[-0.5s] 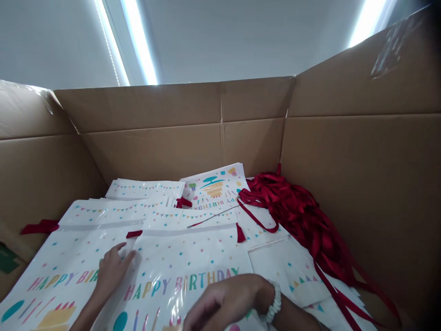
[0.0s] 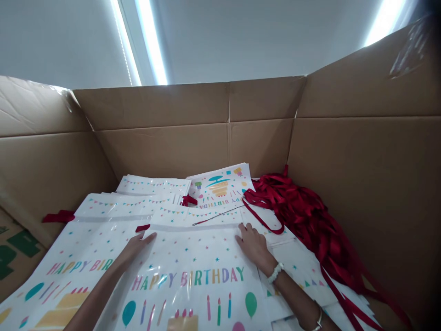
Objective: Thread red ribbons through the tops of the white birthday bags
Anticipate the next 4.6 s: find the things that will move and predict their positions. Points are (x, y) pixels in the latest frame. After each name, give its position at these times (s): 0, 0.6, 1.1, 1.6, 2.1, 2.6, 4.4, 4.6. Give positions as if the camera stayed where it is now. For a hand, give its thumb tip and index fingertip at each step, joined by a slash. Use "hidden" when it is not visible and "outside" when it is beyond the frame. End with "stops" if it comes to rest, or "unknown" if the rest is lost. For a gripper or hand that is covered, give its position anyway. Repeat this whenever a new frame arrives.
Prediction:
white birthday bag with red ribbon: (187, 294) (199, 282) (209, 273) (210, 273) (210, 274) (211, 277) (206, 275) (206, 275)
red ribbon: (266, 225) (266, 225) (252, 209) (261, 205) (241, 245) (118, 269) (105, 243) (107, 238)
left hand: (157, 232)/(153, 238) (163, 228)/(162, 233) (168, 227)/(166, 229) (168, 227)/(165, 229) (168, 227)/(165, 229) (163, 227)/(159, 228) (206, 224)/(201, 229) (206, 212)/(203, 220)
right hand: (242, 235)/(240, 228) (244, 214)/(238, 212) (259, 213)/(258, 214) (255, 195)/(262, 201) (206, 157)/(198, 178) (79, 136)/(51, 152) (182, 227)/(186, 243) (181, 227)/(182, 239)

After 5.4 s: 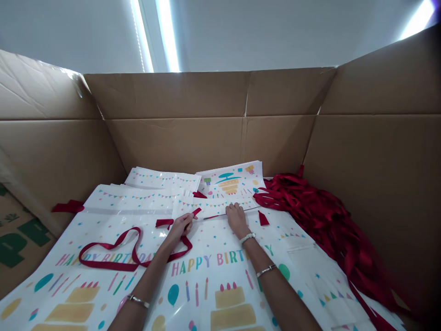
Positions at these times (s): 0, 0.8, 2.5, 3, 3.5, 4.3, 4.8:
white birthday bag with red ribbon: (226, 279) (226, 279) (107, 283) (68, 296) (88, 284) stops
red ribbon: (124, 237) (119, 240) hidden (102, 311) (157, 267) (157, 268) (159, 273)
long thin metal threading needle: (231, 212) (240, 227) (181, 237) (157, 252) (214, 219) (264, 257) (219, 253)
right hand: (232, 213)/(227, 213) (221, 191)/(219, 194) (180, 234)/(181, 234) (156, 244)/(154, 246) (210, 216)/(212, 215) (232, 255)/(231, 244) (207, 231)/(205, 233)

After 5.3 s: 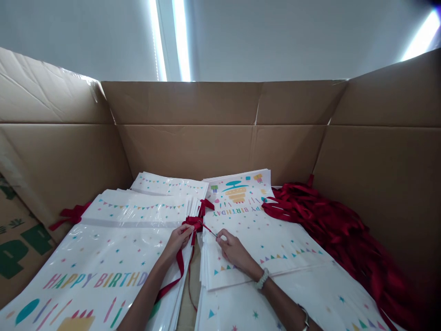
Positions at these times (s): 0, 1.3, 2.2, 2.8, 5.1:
red ribbon: (169, 286) (169, 290) (172, 292) (174, 297) outside
long thin metal threading needle: (231, 248) (227, 250) (222, 252) (219, 250) (218, 309)
left hand: (195, 226)/(193, 232) (194, 227)/(190, 234) (195, 226)/(194, 229) (190, 224)/(193, 227) (179, 227)/(178, 224)
right hand: (219, 240)/(217, 243) (217, 242)/(213, 244) (212, 244)/(208, 248) (210, 242)/(206, 245) unknown

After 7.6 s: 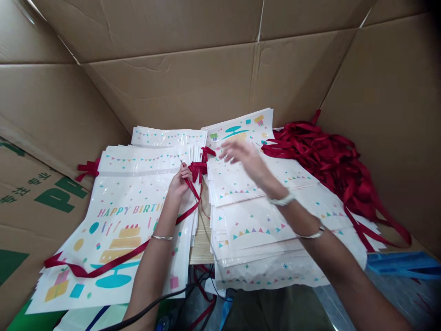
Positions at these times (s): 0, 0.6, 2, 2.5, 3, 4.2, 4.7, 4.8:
red ribbon: (127, 256) (138, 200) (115, 225) (114, 225) (115, 224) (118, 222) stops
long thin metal threading needle: (203, 221) hidden (139, 222) (140, 223) (140, 222) (146, 224) (147, 217) (148, 217)
left hand: (185, 170)/(182, 165) (186, 140)/(184, 139) (206, 183)/(204, 188) (206, 184)/(205, 186) (207, 184)/(205, 187) (211, 180)/(206, 184) (213, 183)/(207, 186) (214, 183)/(207, 186)
right hand: (221, 161)/(216, 160) (220, 180)/(221, 182) (213, 184)/(217, 181) (217, 181)/(221, 185) unknown

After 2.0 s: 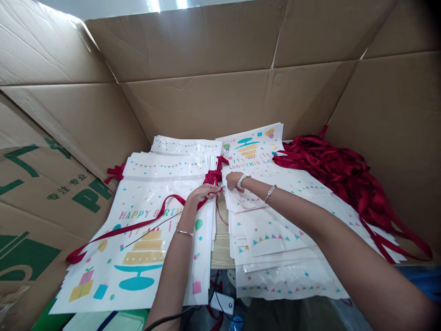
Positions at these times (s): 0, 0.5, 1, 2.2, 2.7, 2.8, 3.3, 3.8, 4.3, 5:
long thin metal threading needle: (162, 223) (161, 224) (162, 223) (169, 226) (171, 219) stops

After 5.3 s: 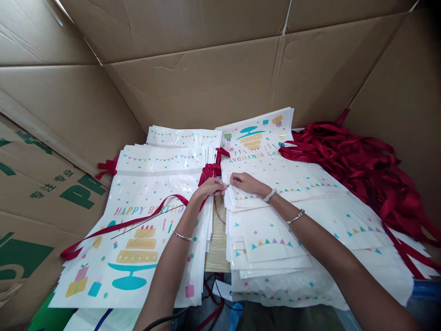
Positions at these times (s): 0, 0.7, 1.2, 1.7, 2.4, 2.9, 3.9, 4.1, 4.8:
red ribbon: (138, 220) (139, 220) (139, 220) (143, 219) (146, 218) (149, 217) (167, 198) (162, 201) (161, 205)
long thin metal threading needle: (157, 216) (158, 206) (158, 207) (165, 195) (169, 191) (176, 193) (181, 199) stops
left hand: (230, 187)/(224, 190) (233, 188)/(224, 192) (221, 191)/(213, 193) (219, 189)/(214, 190) (223, 187)/(216, 191) (231, 187)/(224, 189) (158, 201)/(153, 208) (146, 206)/(142, 212) (144, 209)/(138, 211)
right hand: (232, 182)/(233, 185) (231, 185)/(229, 186) (231, 185)/(230, 186) (229, 185)/(228, 184) (229, 188)/(226, 182) stops

